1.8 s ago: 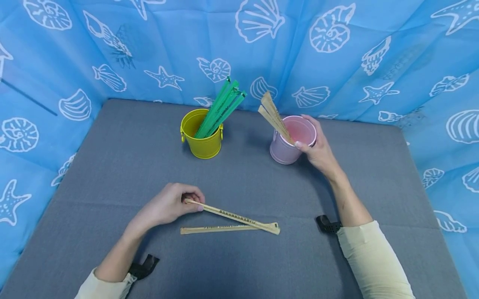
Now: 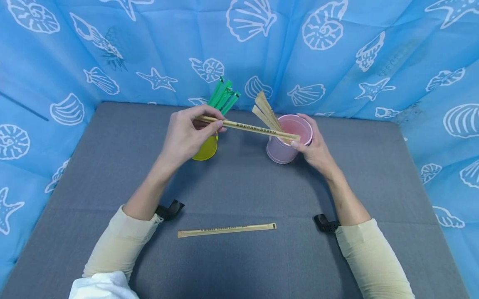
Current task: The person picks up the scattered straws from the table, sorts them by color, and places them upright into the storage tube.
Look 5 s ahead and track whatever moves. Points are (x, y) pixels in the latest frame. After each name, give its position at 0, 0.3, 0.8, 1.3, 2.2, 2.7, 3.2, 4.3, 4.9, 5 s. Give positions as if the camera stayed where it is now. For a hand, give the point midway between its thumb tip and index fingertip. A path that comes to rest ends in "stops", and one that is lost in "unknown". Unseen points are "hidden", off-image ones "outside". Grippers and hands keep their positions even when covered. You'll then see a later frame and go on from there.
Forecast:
straw in brown paper wrapper: (248, 128) (248, 122) (257, 123) (267, 124) hidden hidden hidden hidden hidden hidden
left hand: (228, 122) (233, 117) (243, 115) (264, 113) (260, 133) (246, 167) (229, 193) (206, 231) (208, 227) (209, 225)

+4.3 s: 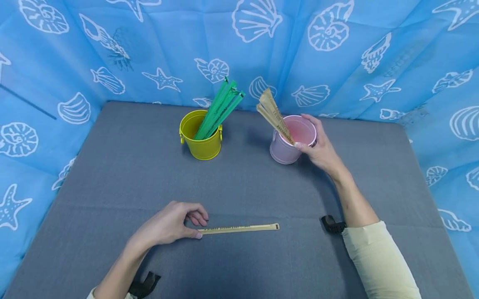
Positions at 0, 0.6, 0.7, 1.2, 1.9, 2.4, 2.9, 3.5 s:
straw in brown paper wrapper: (231, 229) (231, 224) (237, 223) (234, 214) (236, 167) (247, 128) (260, 127) (273, 124)
left hand: (210, 230) (211, 226) (212, 225) (216, 203) (219, 161) (233, 124) (252, 122) (271, 119)

